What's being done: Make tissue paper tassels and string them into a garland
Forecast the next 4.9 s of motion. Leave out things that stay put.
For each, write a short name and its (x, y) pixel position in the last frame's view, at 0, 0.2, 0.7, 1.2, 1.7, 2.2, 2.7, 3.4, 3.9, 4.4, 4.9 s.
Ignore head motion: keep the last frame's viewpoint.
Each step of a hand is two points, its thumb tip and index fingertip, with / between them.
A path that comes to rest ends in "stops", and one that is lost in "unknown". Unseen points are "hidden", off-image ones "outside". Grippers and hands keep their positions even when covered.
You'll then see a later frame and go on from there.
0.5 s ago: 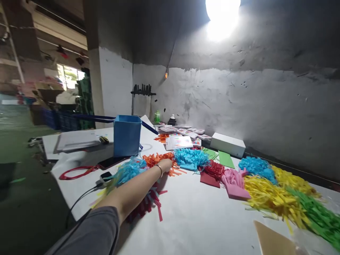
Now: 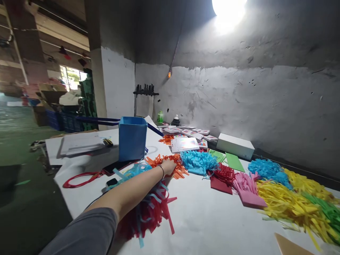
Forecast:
stack of orange fringed tissue: (171, 166) (176, 176) (206, 239) outside outside outside outside (183, 176) (172, 164) stops

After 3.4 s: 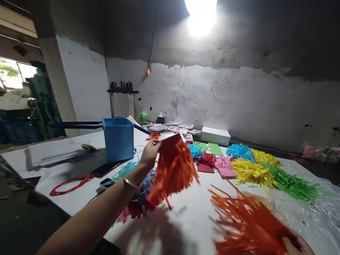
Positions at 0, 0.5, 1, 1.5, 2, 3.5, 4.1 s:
stack of orange fringed tissue: (173, 166) (161, 159) stops
orange fringed tissue sheet: (255, 225) (246, 236) outside outside outside (221, 252) (221, 252)
left hand: (164, 139)/(163, 142) (198, 189)/(195, 170) outside/(240, 252) (250, 253)/outside unknown

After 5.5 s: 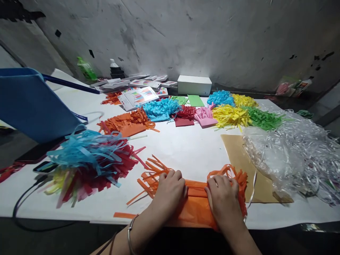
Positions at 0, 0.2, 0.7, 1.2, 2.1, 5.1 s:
left hand: (185, 184)/(183, 190) (185, 186)/(184, 186) (186, 194)/(185, 198) (183, 187)/(185, 190) (186, 191)/(186, 197) (281, 160)/(277, 159)
right hand: (207, 186)/(206, 189) (202, 192)/(200, 199) (205, 200)/(199, 202) (206, 192)/(200, 196) (208, 193)/(205, 198) unknown

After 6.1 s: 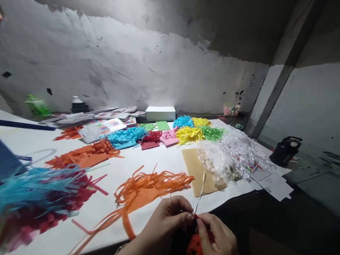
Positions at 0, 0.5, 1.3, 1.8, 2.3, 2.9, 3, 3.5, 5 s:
orange fringed tissue sheet: (195, 239) outside outside outside outside outside outside outside outside
left hand: (195, 217)/(191, 215) (158, 248)/outside outside outside outside outside outside outside outside
right hand: (197, 223)/(191, 223) outside outside outside outside outside outside outside outside

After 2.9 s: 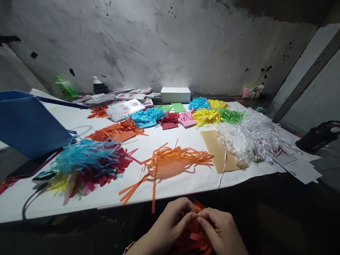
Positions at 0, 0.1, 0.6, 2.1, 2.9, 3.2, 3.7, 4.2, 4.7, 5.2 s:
orange fringed tissue sheet: (194, 228) (194, 229) (200, 212) (194, 218) (127, 181) (97, 161) stops
orange fringed tissue sheet: (170, 164) (170, 164) (170, 164) (170, 164) (170, 164) (165, 160) (175, 164) (172, 169) (176, 175) (174, 175)
left hand: (195, 212)/(194, 219) (196, 211)/(194, 218) (196, 212)/(193, 217) (188, 211)/(187, 221) (89, 153)/(93, 157) (71, 124)/(76, 124) (173, 177)/(174, 165) (166, 192)/(171, 174) (162, 190)/(170, 180) (163, 186)/(171, 181)
right hand: (199, 215)/(197, 227) (198, 217)/(195, 221) (197, 218)/(195, 217) (197, 221)/(192, 224) (179, 178)/(175, 163) (174, 164)/(168, 161) (177, 183)/(172, 180) (175, 182)/(170, 175) (201, 162)/(200, 155) (190, 164)/(191, 154)

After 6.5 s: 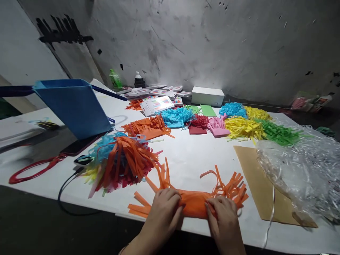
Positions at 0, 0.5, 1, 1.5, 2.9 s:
orange fringed tissue sheet: (194, 203) (192, 201) (193, 212) (194, 207) (196, 229)
left hand: (178, 205)/(182, 209) (180, 198)/(181, 196) (187, 210)/(189, 217) (179, 201)/(181, 204) (184, 224)/(185, 233)
right hand: (209, 206)/(206, 204) (207, 207)/(202, 198) (205, 218)/(197, 212) (210, 204)/(205, 203) (214, 232)/(209, 236)

